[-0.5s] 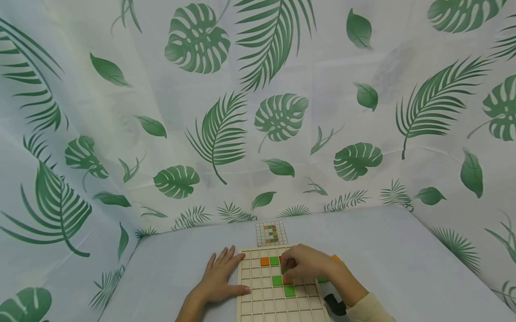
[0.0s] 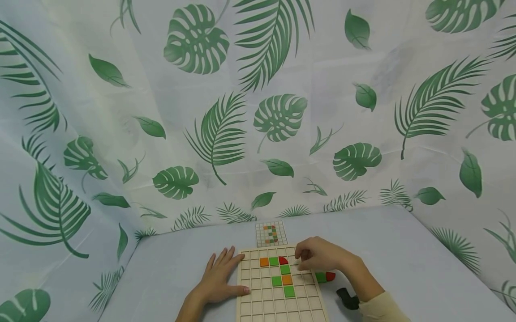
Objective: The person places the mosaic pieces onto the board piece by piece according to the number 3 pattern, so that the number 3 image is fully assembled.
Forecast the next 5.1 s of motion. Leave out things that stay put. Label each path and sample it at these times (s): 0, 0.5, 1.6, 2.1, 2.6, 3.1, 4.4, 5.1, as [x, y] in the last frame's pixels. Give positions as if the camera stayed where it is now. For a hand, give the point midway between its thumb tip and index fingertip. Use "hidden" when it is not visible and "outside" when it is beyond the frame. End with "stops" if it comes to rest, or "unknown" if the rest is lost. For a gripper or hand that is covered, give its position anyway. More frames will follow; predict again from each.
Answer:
red quarter-circle mosaic tile: [331, 276] [331, 276] [331, 277] [324, 271] [316, 266] [308, 260] [296, 272] [294, 279]
right hand: [305, 264] [322, 261] [333, 272] [337, 274] [335, 269] [314, 261] [302, 273] [302, 277]

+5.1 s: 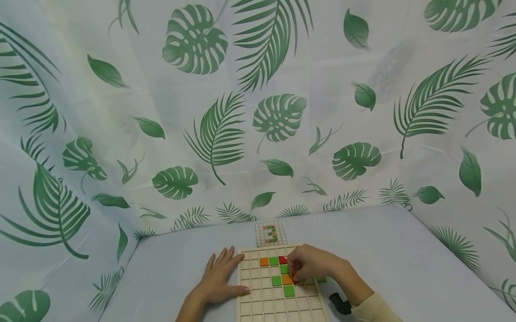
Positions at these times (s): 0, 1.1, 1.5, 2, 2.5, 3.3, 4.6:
red quarter-circle mosaic tile: [293, 279] [290, 290] [290, 298] [290, 304] stops
right hand: [301, 277] [296, 286] [297, 293] [296, 299] [296, 300] [297, 301] [297, 268]

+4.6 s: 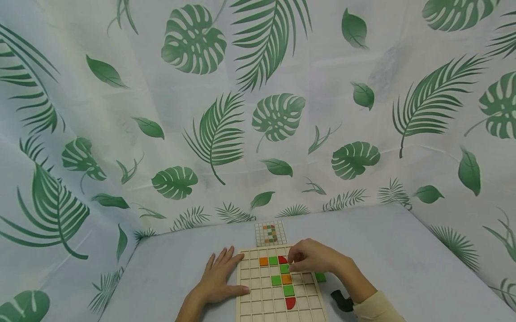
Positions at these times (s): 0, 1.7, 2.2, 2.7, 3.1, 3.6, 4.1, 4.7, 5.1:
green square mosaic tile: [320, 277] [320, 277] [320, 277] [318, 275] [315, 270] [299, 258] [290, 260] [282, 267] [277, 278]
right hand: [297, 268] [316, 253] [328, 255] [328, 275] [325, 268] [305, 256] [296, 258] [289, 265] [284, 275]

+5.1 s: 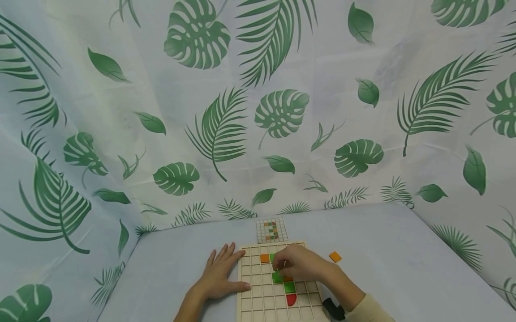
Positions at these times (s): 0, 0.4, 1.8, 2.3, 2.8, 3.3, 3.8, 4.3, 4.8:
green square mosaic tile: [278, 276] [277, 283] [280, 296] [281, 299] stops
right hand: [285, 273] [283, 281] [285, 293] [286, 297] [287, 300] [288, 302] [283, 285] [291, 269] [292, 268]

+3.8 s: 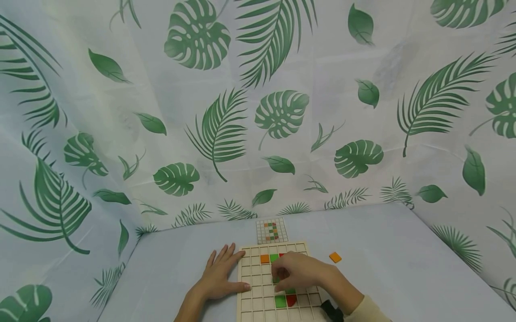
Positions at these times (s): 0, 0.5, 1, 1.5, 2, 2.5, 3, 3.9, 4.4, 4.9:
right hand: [283, 285] [291, 269] [292, 268] [287, 279] [289, 275] [309, 258] [324, 253] [341, 257] stops

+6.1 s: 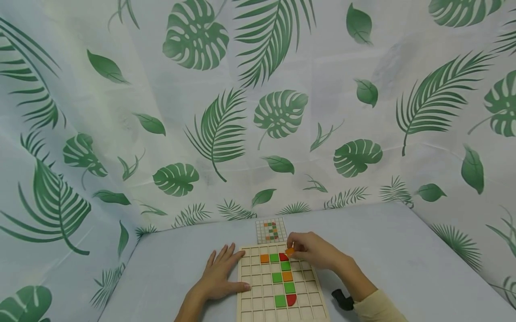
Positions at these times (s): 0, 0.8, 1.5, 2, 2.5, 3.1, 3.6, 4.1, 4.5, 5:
orange square mosaic tile: [289, 252] [280, 261] [272, 274] [270, 286] [269, 291] [269, 296] [269, 300] stops
right hand: [296, 252] [286, 259] [278, 271] [277, 283] [276, 288] [276, 292] [276, 296] [277, 298] stops

